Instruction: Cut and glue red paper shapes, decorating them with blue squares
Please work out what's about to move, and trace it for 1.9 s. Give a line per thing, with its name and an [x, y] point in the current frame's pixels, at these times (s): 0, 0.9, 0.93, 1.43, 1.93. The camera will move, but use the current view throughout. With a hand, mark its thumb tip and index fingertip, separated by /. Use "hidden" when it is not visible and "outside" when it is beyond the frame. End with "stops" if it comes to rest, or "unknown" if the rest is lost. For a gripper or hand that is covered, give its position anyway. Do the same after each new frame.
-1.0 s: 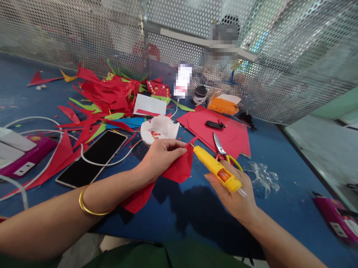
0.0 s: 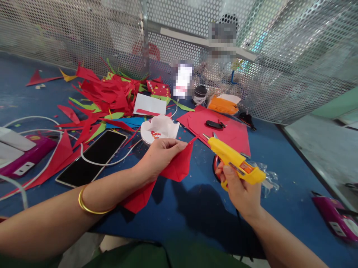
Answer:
yellow hot glue gun: [235, 161] [214, 159] [208, 162] [205, 179] [205, 179]
folded red paper shape: [161, 175] [159, 175] [159, 175] [165, 181] [169, 190]
left hand: [188, 144]/[190, 151] [190, 143]/[185, 148] [190, 143]/[185, 149] [193, 155]/[196, 155] [200, 168]/[199, 169]
right hand: [222, 166]/[219, 169] [204, 165]/[208, 167] [202, 168]/[207, 168] [204, 167]/[205, 152] [201, 162]/[203, 156]

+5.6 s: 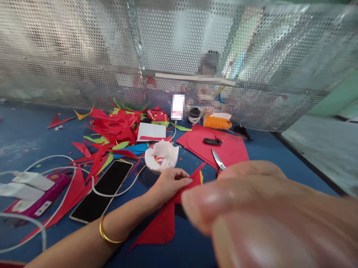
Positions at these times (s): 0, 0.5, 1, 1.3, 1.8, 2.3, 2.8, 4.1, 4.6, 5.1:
yellow hot glue gun: [201, 178] [201, 178] [201, 178] [201, 178] [201, 178] [201, 178] [201, 178] [201, 178] [199, 187] [222, 164]
folded red paper shape: hidden [177, 201] [180, 201] [182, 201] [187, 182] [202, 169] [193, 186] [190, 193] [177, 200] [178, 200]

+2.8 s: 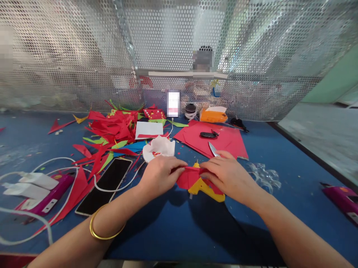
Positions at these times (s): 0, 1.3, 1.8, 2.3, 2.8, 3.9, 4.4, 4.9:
yellow hot glue gun: [202, 187] [202, 187] [199, 181] [218, 158] [218, 159] [220, 158] [207, 174] [206, 174]
folded red paper shape: [189, 176] [185, 182] [174, 188] [174, 189] [181, 202] [171, 191] [164, 186] [165, 186]
left hand: [184, 168]/[191, 167] [185, 158]/[184, 149] [184, 159]/[184, 167] [198, 169]/[195, 177] unknown
right hand: [201, 172]/[198, 170] [186, 180]/[186, 181] [212, 193]/[208, 186] [202, 163]/[205, 162] [203, 167]/[205, 166] [205, 161]/[207, 164] [196, 180]/[202, 179] [195, 180]/[205, 182]

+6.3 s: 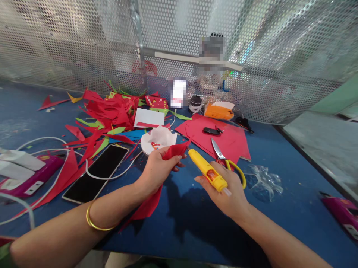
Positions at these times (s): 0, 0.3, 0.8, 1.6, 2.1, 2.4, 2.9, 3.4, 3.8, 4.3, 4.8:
yellow hot glue gun: [208, 170] [209, 169] [209, 169] [208, 170] [208, 170] [215, 166] [236, 150] [269, 176] [267, 176] [272, 180] [272, 180]
folded red paper shape: [161, 180] [161, 180] [160, 180] [160, 181] [160, 181] [161, 181] [160, 182] [161, 187] [160, 187] [164, 187] [168, 191]
left hand: [184, 156]/[185, 154] [183, 156]/[184, 155] [183, 156]/[185, 154] [184, 156]/[185, 154] [184, 156]/[185, 154] [185, 157]/[184, 155] [185, 157]/[184, 156] [189, 161]/[188, 159] [188, 161]/[189, 160] [194, 171]/[196, 170] [199, 176]/[200, 179]
right hand: [196, 175]/[208, 180] [197, 174]/[208, 177] [197, 174]/[209, 177] [196, 174]/[210, 179] [196, 174]/[210, 179] [202, 169]/[212, 173] [223, 152]/[230, 160] [263, 181]/[272, 184] [265, 185]/[271, 183] [213, 159]/[208, 152] [208, 164]/[207, 166]

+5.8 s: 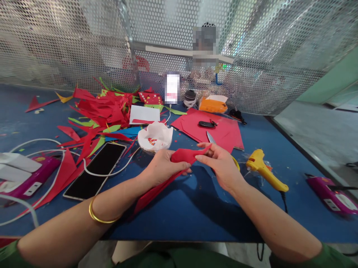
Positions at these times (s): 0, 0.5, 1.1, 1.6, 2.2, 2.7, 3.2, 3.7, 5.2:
folded red paper shape: [170, 177] [170, 179] [178, 179] [180, 181] [176, 176] [175, 176] [168, 185] [180, 195] [186, 175]
left hand: [192, 165]/[191, 166] [192, 165]/[192, 167] [156, 146]/[157, 141] [153, 159]/[162, 159] [159, 155]/[162, 151] [189, 176]/[181, 183] [183, 180]/[175, 186] [183, 188]/[180, 180] [186, 198]/[189, 194]
right hand: [195, 156]/[198, 147] [198, 153]/[201, 147] [199, 154]/[202, 147] [197, 156]/[201, 150] [199, 152]/[201, 148] [198, 156]/[200, 149] [216, 142]/[219, 135] [218, 191]/[208, 189] [201, 205]/[194, 205]

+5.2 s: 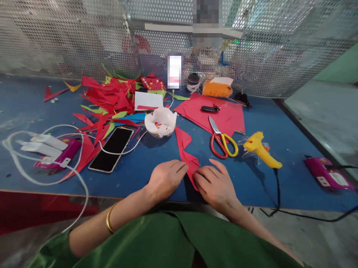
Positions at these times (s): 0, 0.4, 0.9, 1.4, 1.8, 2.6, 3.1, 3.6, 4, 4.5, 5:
left hand: [186, 172]/[189, 170] [182, 175]/[187, 174] [182, 171]/[184, 173] [183, 168]/[180, 171] [182, 166]/[179, 171] [183, 168]/[184, 167] [188, 182]/[185, 167] [185, 184]/[185, 167] [185, 185]/[186, 168] [186, 187]/[184, 170] [184, 186]/[183, 170]
right hand: [198, 178]/[192, 178] [194, 173]/[191, 173] [192, 171]/[192, 172] [193, 169]/[194, 171] [192, 168]/[194, 171] [191, 167]/[195, 171] [193, 168]/[195, 171] [190, 185]/[182, 170] [194, 187]/[187, 173] [196, 188]/[191, 173] [194, 188]/[191, 173]

